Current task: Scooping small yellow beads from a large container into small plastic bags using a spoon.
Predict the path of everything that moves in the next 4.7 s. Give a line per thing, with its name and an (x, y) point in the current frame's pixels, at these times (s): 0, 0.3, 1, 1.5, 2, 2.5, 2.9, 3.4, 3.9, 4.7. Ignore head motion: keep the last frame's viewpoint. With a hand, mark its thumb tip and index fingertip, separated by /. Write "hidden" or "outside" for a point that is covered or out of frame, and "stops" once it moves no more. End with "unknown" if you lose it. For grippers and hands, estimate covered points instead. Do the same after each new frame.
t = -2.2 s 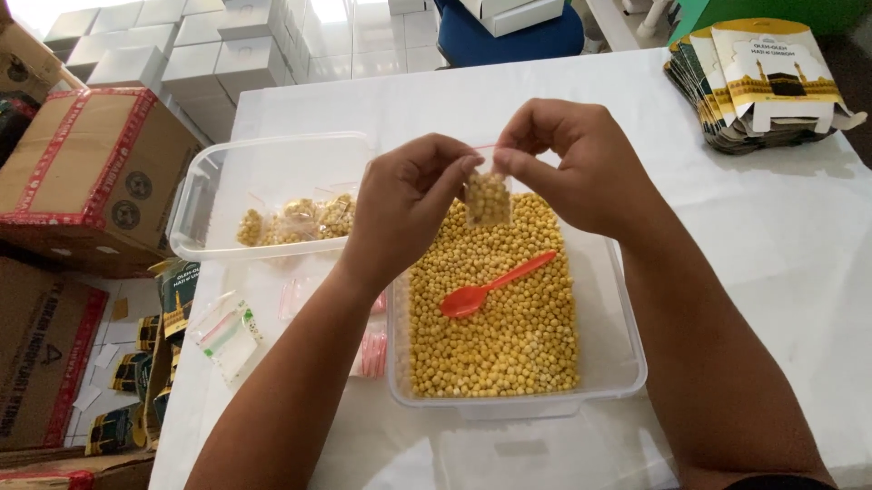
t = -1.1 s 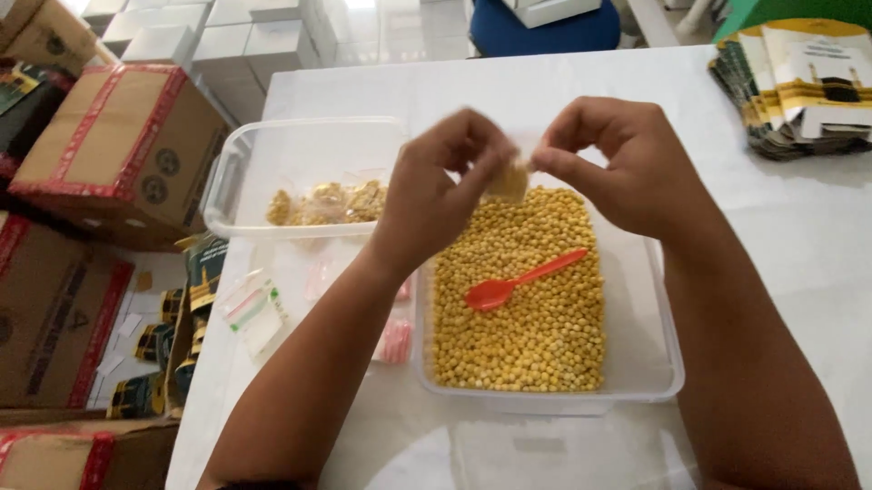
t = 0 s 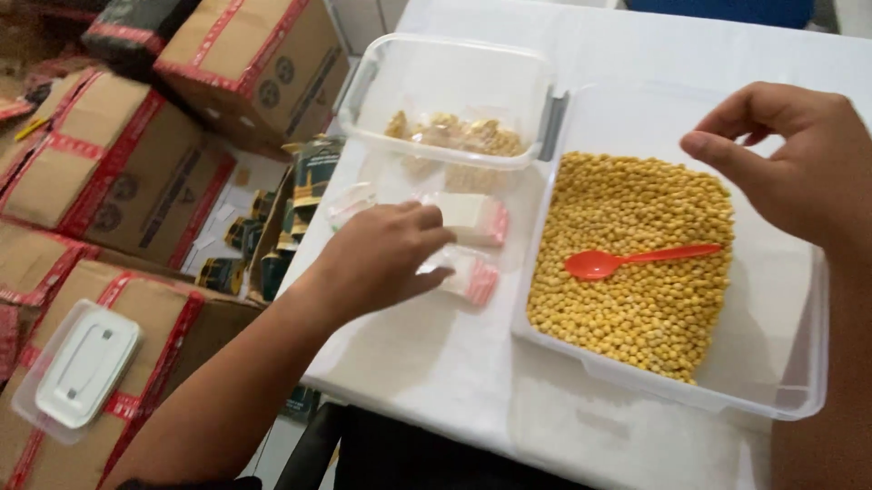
small clear zip bag: hidden hidden (606, 155) (703, 156) (693, 157) (719, 153) (695, 147) (701, 158) (724, 128) (721, 131)
left hand: (450, 271)/(445, 249) (406, 222)/(417, 218) (576, 132)/(592, 133) (717, 122)/(733, 60) (700, 148)/(754, 70) (754, 144)/(719, 157) (716, 135)/(700, 156) (689, 162)/(676, 162) (735, 158)/(770, 91) (734, 156)/(757, 95)
right hand: (686, 136)/(699, 141) (685, 135)/(699, 141) (687, 174)/(714, 145) (709, 145)/(716, 152) (710, 156)/(706, 162) (726, 154)/(728, 167) (691, 150)/(699, 160) (719, 157)/(732, 166) (737, 129)/(747, 118) (745, 115)/(767, 131)

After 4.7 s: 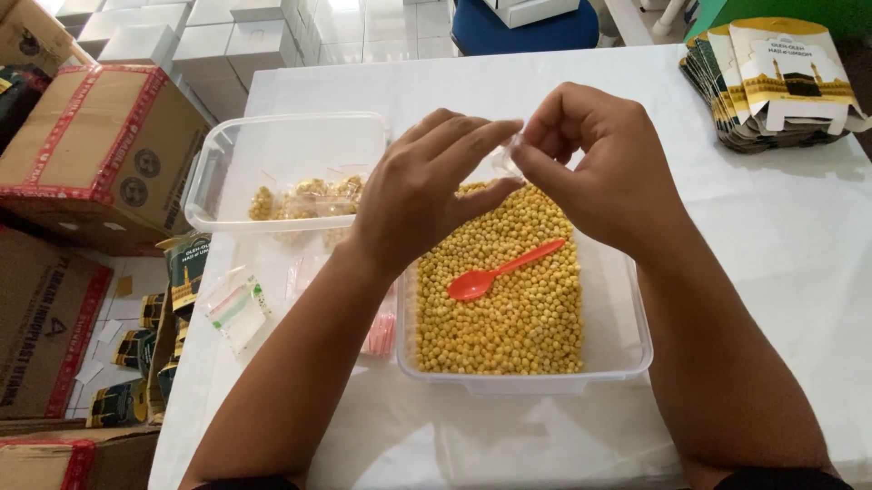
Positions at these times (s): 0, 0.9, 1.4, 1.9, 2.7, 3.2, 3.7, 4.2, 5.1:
orange plastic spoon: (497, 272) (485, 258) (480, 261) (499, 257) (565, 157) (550, 166) (531, 173) (549, 178) (529, 237)
small clear zip bag: (503, 161) (493, 140) (486, 132) (492, 150) (495, 180) (498, 188) (487, 189) (487, 141) (478, 151)
left hand: (523, 177)/(513, 130) (509, 163)/(492, 130) (501, 156)/(483, 110) (508, 174)/(494, 136) (524, 200)/(515, 156) (526, 214)/(521, 161) (528, 217)/(522, 168) (504, 154)/(490, 138) (495, 161)/(493, 135)
right hand: (515, 145)/(532, 155) (518, 258)/(523, 262) (498, 251)/(508, 263) (525, 242)/(544, 252) (604, 137)/(618, 154) (594, 142)/(640, 163) (580, 152)/(615, 175) (611, 168)/(613, 201) (561, 229)/(583, 238)

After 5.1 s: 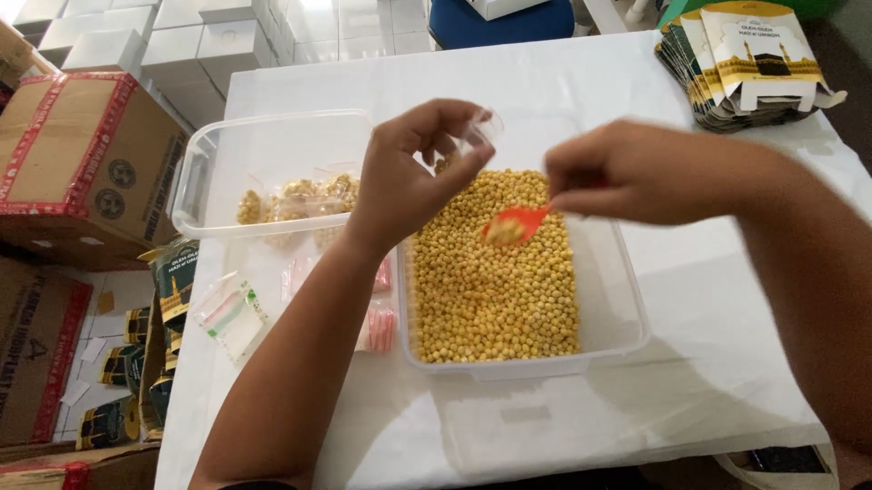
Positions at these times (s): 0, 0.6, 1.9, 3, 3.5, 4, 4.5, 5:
orange plastic spoon: (523, 222) (560, 156) (516, 152) (495, 269) (571, 150) (551, 142) (548, 139) (535, 204)
small clear zip bag: (471, 139) (482, 175) (481, 178) (467, 138) (477, 169) (481, 173) (478, 173) (477, 161)
left hand: (489, 148)/(485, 122) (516, 198)/(504, 160) (511, 184)/(498, 185) (491, 149)/(494, 127) (503, 179)/(503, 156) (501, 184)/(497, 154) (503, 183)/(498, 150) (503, 158)/(470, 158)
right hand: (554, 212)/(576, 220) (605, 135)/(626, 161) (607, 153)/(597, 168) (520, 250)/(524, 257) (607, 137)/(619, 147) (592, 129)/(604, 147) (585, 128)/(603, 138) (566, 199)/(583, 211)

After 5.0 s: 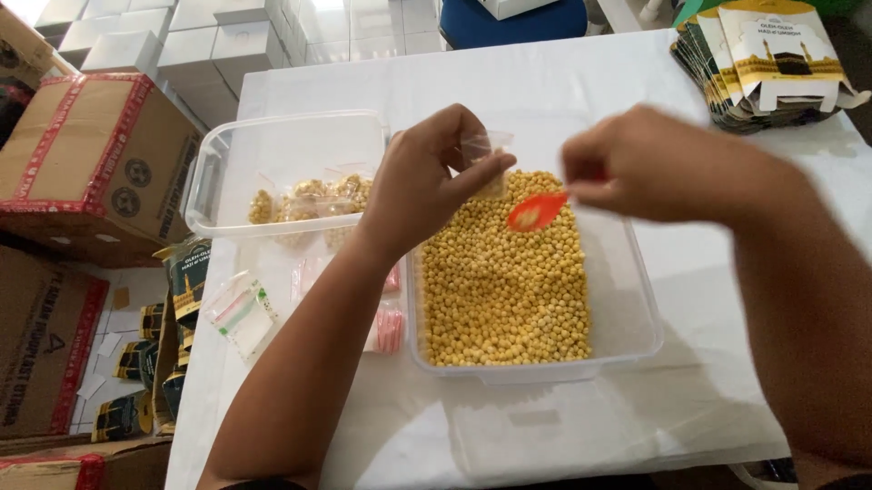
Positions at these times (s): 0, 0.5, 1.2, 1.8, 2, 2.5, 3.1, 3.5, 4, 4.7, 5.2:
orange plastic spoon: (545, 207) (504, 268) stops
small clear zip bag: (486, 163) (490, 172) (495, 160) (503, 175) (500, 177) (480, 144) hidden hidden hidden (286, 205) (286, 205)
small clear zip bag: hidden hidden hidden hidden hidden hidden hidden hidden (331, 227) (492, 150) (495, 160)
left hand: (512, 161)/(479, 160) (517, 183)/(485, 155) (487, 133)/(477, 151) (503, 152)/(485, 172) (496, 148)/(487, 168) (495, 158)/(470, 135) (229, 162)/(209, 128) (290, 295)/(296, 310) (317, 223)/(331, 218) (480, 143)/(479, 112) (500, 147)/(502, 149)
right hand: (576, 202)/(594, 214) (511, 176)/(513, 161) (516, 128)/(522, 134) (503, 146)/(513, 152) (503, 148)/(515, 154) (510, 123)/(518, 133) (508, 127)/(499, 125) (516, 122)/(504, 123) (514, 141)/(517, 137) (508, 153)/(511, 166) (488, 164)/(510, 173)

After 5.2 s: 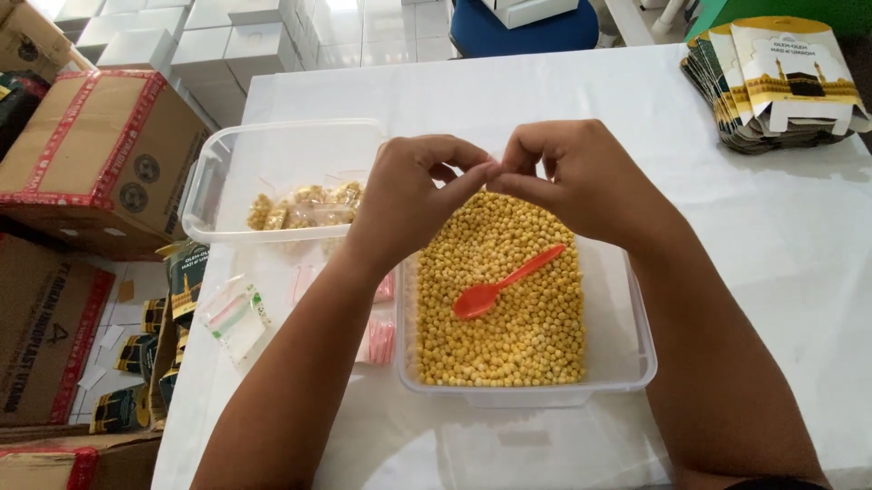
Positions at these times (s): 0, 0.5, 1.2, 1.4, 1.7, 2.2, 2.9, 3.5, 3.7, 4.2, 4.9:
orange plastic spoon: (500, 286) (500, 286) (500, 286) (500, 286) (500, 286) (500, 286) (500, 286) (488, 293) (475, 273) (489, 325) (573, 175)
small clear zip bag: (493, 180) (488, 176) (492, 184) (496, 183) (488, 168) (500, 169) (500, 159) (492, 160) (492, 158) (493, 164) (493, 189)
left hand: (498, 168)/(500, 169) (484, 162)/(479, 178) (489, 187)/(477, 194) (487, 194)/(473, 196) (507, 192)/(504, 127) (517, 198)/(516, 142) (509, 183)/(499, 140) (510, 186)/(495, 141) (511, 186)/(495, 138) (512, 192)/(499, 146) (522, 215)/(518, 161)
right hand: (486, 183)/(508, 193) (488, 171)/(513, 182) (508, 192)/(518, 200) (514, 186)/(531, 193) (517, 170)/(521, 182) (513, 167)/(517, 157) (529, 148)/(527, 134) (531, 279)/(539, 291) (513, 265)/(511, 280) (515, 307)/(530, 318) (622, 161)/(607, 173)

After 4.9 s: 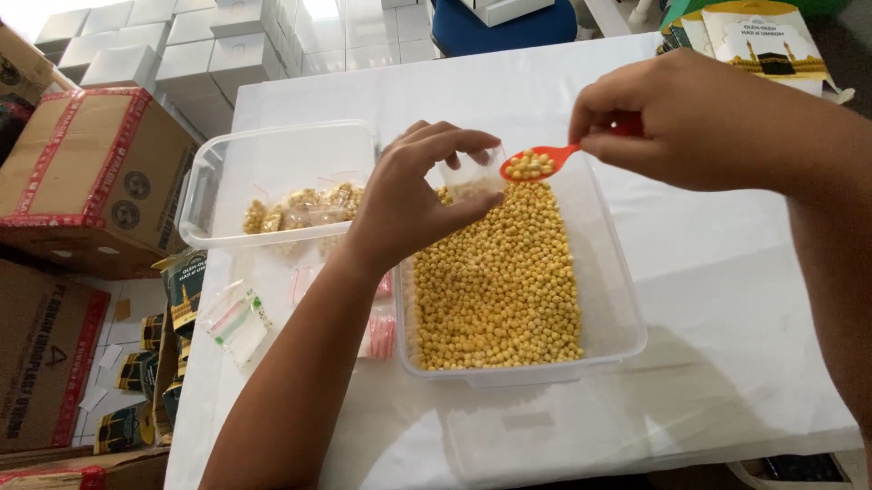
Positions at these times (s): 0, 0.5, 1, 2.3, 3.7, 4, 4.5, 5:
orange plastic spoon: (552, 158) (537, 160) (476, 176) (474, 182) (498, 271) (549, 211) (542, 160) (532, 164)
small clear zip bag: (476, 174) (477, 184) (461, 184) (454, 194) (471, 152) (472, 178) (470, 194) (471, 192)
left hand: (505, 198)/(497, 146) (504, 201)/(496, 160) (505, 194)/(500, 147) (511, 205)/(489, 180) (487, 165)/(495, 137) (497, 190)/(495, 174) (498, 206)/(494, 184) (491, 208)/(498, 170)
right hand: (596, 141)/(583, 154) (587, 140)/(603, 158) (514, 164)/(530, 173) (549, 172)/(530, 171) (528, 250)/(536, 263) (585, 200)/(583, 210) (582, 141)/(589, 160) (582, 151)/(599, 165)

